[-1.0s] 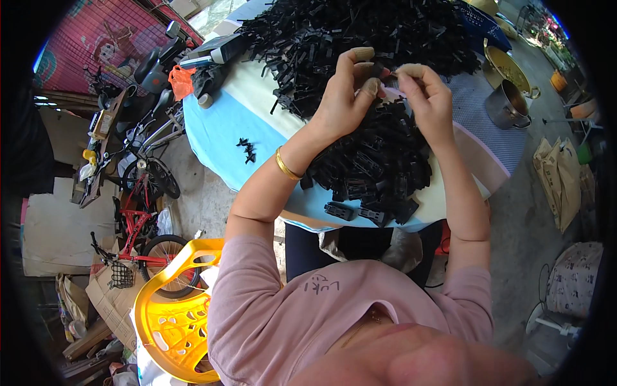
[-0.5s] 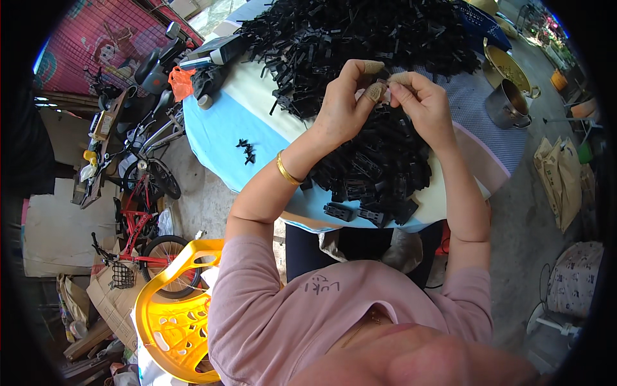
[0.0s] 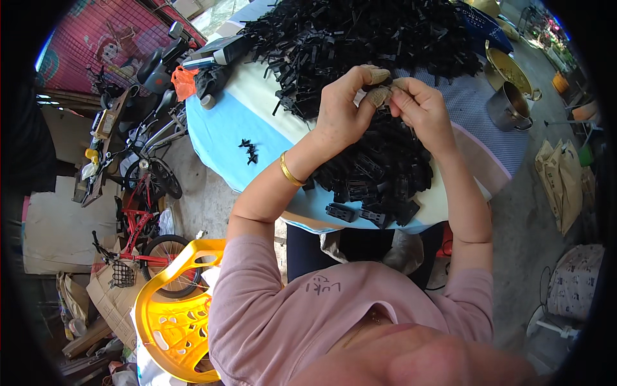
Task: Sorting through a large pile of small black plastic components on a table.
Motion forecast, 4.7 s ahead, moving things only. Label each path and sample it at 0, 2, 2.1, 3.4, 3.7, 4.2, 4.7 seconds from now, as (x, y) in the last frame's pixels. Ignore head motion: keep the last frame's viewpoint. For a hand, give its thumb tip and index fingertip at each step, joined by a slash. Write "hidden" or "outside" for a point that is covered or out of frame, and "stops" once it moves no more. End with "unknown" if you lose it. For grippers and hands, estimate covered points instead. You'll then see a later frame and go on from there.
black plastic component: (378, 85) (378, 84) (379, 84) (347, 82) (312, 103) hidden hidden
left hand: (381, 91)/(379, 74) (382, 96)/(379, 73) (383, 97)/(380, 74) (352, 96)/(351, 73) (316, 113)/(309, 98) (290, 93)/(282, 85) (284, 85)/(289, 86)
right hand: (392, 92)/(385, 93) (396, 91)/(392, 92) (397, 92)/(393, 91) (425, 72)/(426, 68) (409, 76)/(416, 75) (449, 121)/(453, 119) (446, 134)/(453, 130)

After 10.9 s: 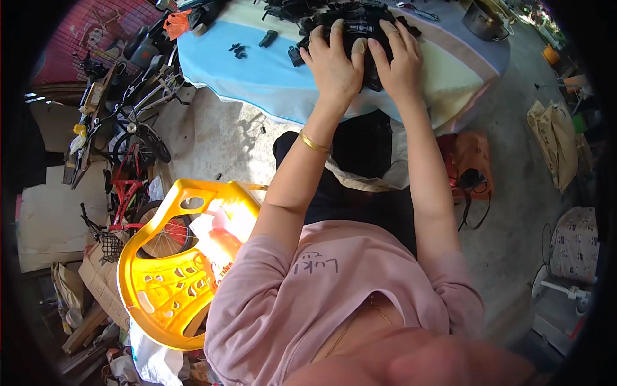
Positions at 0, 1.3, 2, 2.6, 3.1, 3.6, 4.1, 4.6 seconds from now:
handful of black plastic parts: (362, 43) (372, 108) hidden hidden hidden hidden hidden hidden
handful of black plastic parts: hidden hidden hidden hidden (371, 67) (376, 103) hidden hidden
handful of black plastic parts: hidden hidden hidden hidden hidden hidden (378, 43) (375, 56)
left hand: (362, 45)/(339, 24) (372, 118)/(368, 102) (354, 170)/(351, 154) (335, 128)/(345, 111) (367, 77)/(346, 48) (372, 131)/(375, 99) (374, 47)/(368, 39) (375, 50)/(367, 28)
right hand: (372, 41)/(384, 24) (382, 120)/(384, 104) (373, 165)/(378, 147) (427, 65)/(433, 51) (376, 79)/(388, 53) (387, 125)/(387, 105) (399, 55)/(401, 44) (376, 42)/(380, 29)

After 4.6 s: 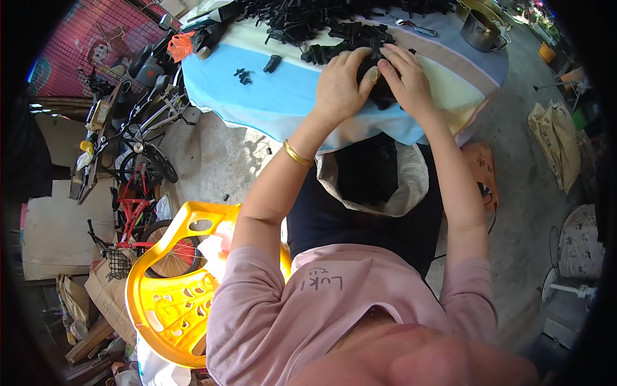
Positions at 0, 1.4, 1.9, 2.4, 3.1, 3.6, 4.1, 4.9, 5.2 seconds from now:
handful of black plastic parts: (378, 79) (371, 86) (375, 112) hidden hidden hidden hidden hidden hidden
handful of black plastic parts: hidden hidden (353, 45) (353, 45) (361, 58) (365, 73) (364, 106) hidden hidden
left hand: (377, 74)/(368, 51) (353, 57)/(349, 47) (359, 90)/(356, 76) (376, 108)/(372, 77) (338, 12)/(349, 16) (349, 43)/(353, 41) (359, 68)/(364, 60) (375, 167)/(380, 144) (301, 59)/(293, 45)
right hand: (378, 65)/(382, 51) (368, 38)/(368, 31) (385, 100)/(381, 77) (401, 89)/(389, 86) (373, 17)/(362, 26) (371, 39)/(358, 43) (366, 102)/(374, 81) (410, 174)/(411, 166) (489, 201)/(487, 200)

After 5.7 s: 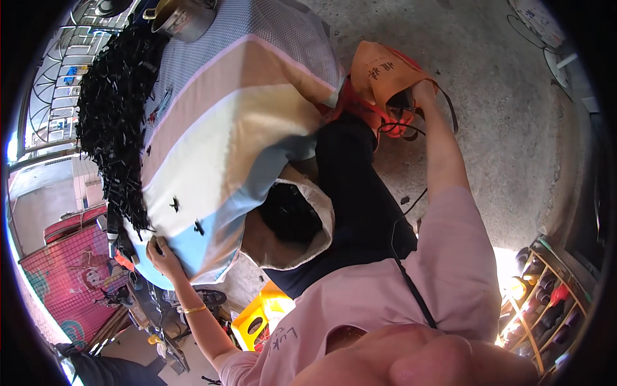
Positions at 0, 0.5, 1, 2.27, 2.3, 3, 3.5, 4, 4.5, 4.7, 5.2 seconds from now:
black plastic component: (157, 247) (154, 249) (153, 249) (153, 244) (153, 244) (155, 243) (155, 231) (179, 235) hidden hidden hidden
small metal trimming tool: (161, 104) (161, 104) (161, 104) (161, 104) (161, 104) (161, 104) (161, 104) (161, 104) (160, 102) (167, 98) (129, 113)
orange tote bag: (386, 75) (387, 78) (386, 78) (392, 77) (393, 77) (385, 76) (374, 72) (302, 167) hidden hidden hidden
left hand: (159, 238)/(154, 238) (156, 239)/(153, 241) (155, 240)/(152, 241) (155, 238)/(148, 234) (155, 238)/(148, 234) (154, 236)/(149, 232) (156, 230)/(144, 228) (192, 241)/(155, 239) (219, 260)/(206, 251) (140, 235)/(128, 236) (141, 191)/(132, 190)
right hand: (412, 82)/(414, 79) (410, 81)/(412, 74) (412, 80)/(417, 74) (352, 69)/(370, 58) (354, 69)/(371, 58) (362, 74)/(377, 59) (366, 77)/(376, 75) (212, 125)/(207, 115) (152, 107)/(155, 101) (161, 105)/(164, 96) (121, 124)/(122, 120)

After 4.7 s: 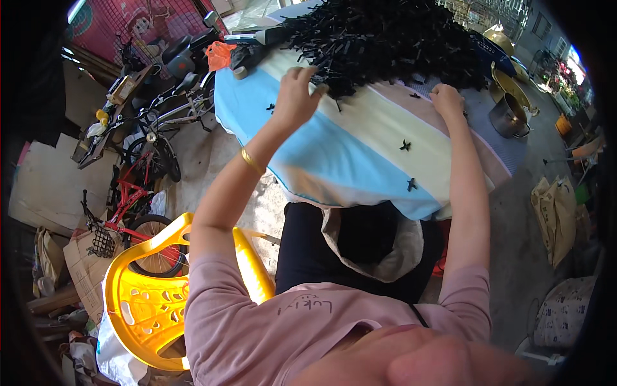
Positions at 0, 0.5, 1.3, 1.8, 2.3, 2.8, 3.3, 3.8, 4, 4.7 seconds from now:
black plastic component: hidden (385, 93) (386, 94) (401, 109) (393, 84) (392, 84) (391, 73) (394, 87) (394, 94) (385, 85)
small metal trimming tool: (433, 95) (443, 75) (440, 78) (417, 99) (407, 83) (402, 90) (400, 81) (406, 83) (407, 86) (401, 92)
left hand: (326, 92)/(317, 74) (369, 88)/(364, 75) (385, 84)/(382, 51) (396, 103)/(399, 102) (394, 89)/(391, 75) (391, 90)/(389, 76) (388, 77)/(389, 67) (392, 86)/(399, 73) (397, 96)/(400, 78) (393, 92)/(389, 77)
right hand: (432, 93)/(436, 93) (440, 71)/(439, 69) (427, 71)/(428, 74) (410, 101)/(409, 101) (410, 83)/(400, 81) (401, 91)/(396, 90) (398, 88)/(395, 84) (397, 89)/(403, 87) (397, 88)/(399, 92) (398, 90)/(389, 91)

